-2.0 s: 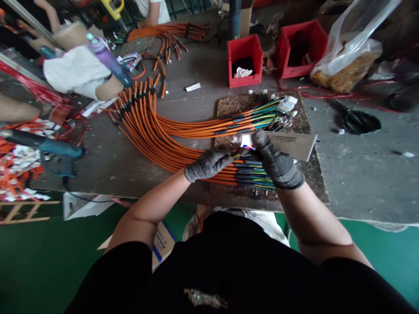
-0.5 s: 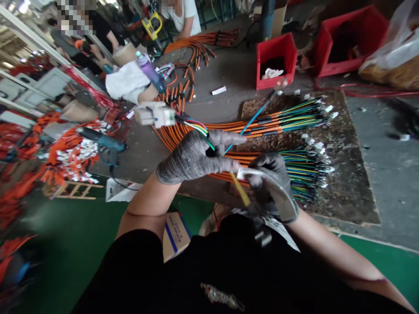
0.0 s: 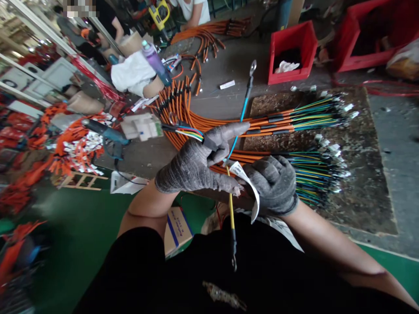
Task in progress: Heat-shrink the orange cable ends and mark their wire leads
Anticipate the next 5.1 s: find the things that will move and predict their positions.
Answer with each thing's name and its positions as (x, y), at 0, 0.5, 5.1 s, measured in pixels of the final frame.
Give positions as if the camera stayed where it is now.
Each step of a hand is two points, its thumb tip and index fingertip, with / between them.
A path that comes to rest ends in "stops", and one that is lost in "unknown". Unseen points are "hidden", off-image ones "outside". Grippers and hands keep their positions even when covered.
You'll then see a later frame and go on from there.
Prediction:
left hand: (248, 194)/(252, 136) (245, 168)/(234, 144) (277, 137)/(266, 135)

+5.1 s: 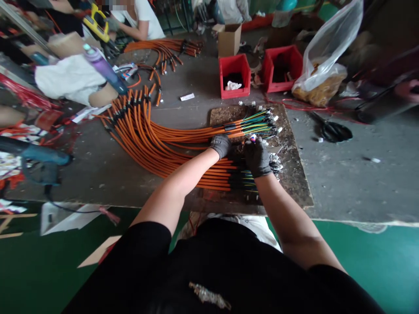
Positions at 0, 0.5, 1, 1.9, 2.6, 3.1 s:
silver glue tube: hidden (284, 124) (293, 145) (242, 190) (242, 196) (229, 171)
orange cable with white connector: (190, 146) (183, 150) (187, 153) (177, 159) (174, 158) (165, 164)
left hand: (234, 143)/(225, 141) (220, 152)/(220, 145) (241, 144)/(240, 141) (226, 145)/(225, 145) (212, 154)/(209, 159) (210, 196)/(211, 153)

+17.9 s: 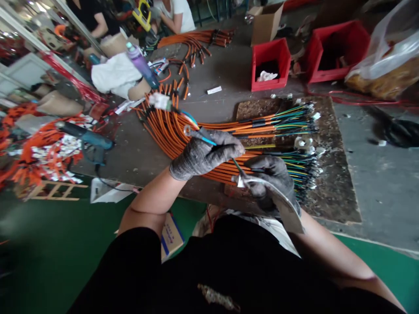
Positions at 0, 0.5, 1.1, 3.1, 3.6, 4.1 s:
silver glue tube: (275, 195) (260, 161) (250, 169) (256, 170) (258, 175) (331, 143)
orange cable with white connector: (200, 150) (195, 149) (189, 148) (206, 157) (208, 153) (213, 145)
left hand: (244, 153)/(237, 154) (238, 177)/(243, 130) (231, 186)/(237, 138) (228, 209)/(237, 216) (228, 202)/(242, 198) (221, 146)/(220, 131)
right hand: (245, 183)/(239, 178) (232, 154)/(225, 162) (225, 161)/(228, 166) (228, 177)/(238, 185) (237, 178)/(236, 182) (304, 129)/(290, 144)

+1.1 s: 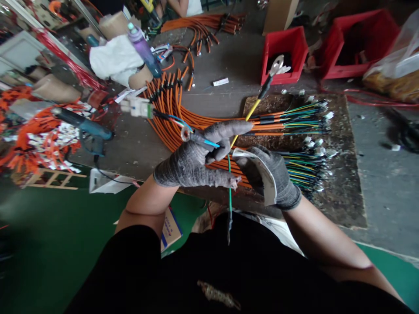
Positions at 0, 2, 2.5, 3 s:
silver glue tube: (261, 169) (266, 170) (268, 175) (354, 146)
orange cable with white connector: (200, 144) (212, 153) (215, 150) (219, 141)
left hand: (246, 189)/(253, 136) (233, 209)/(243, 217) (235, 203)/(250, 200) (227, 142)/(225, 126)
right hand: (235, 160)/(236, 164) (236, 176)/(246, 185) (245, 178)/(243, 182) (324, 129)/(306, 145)

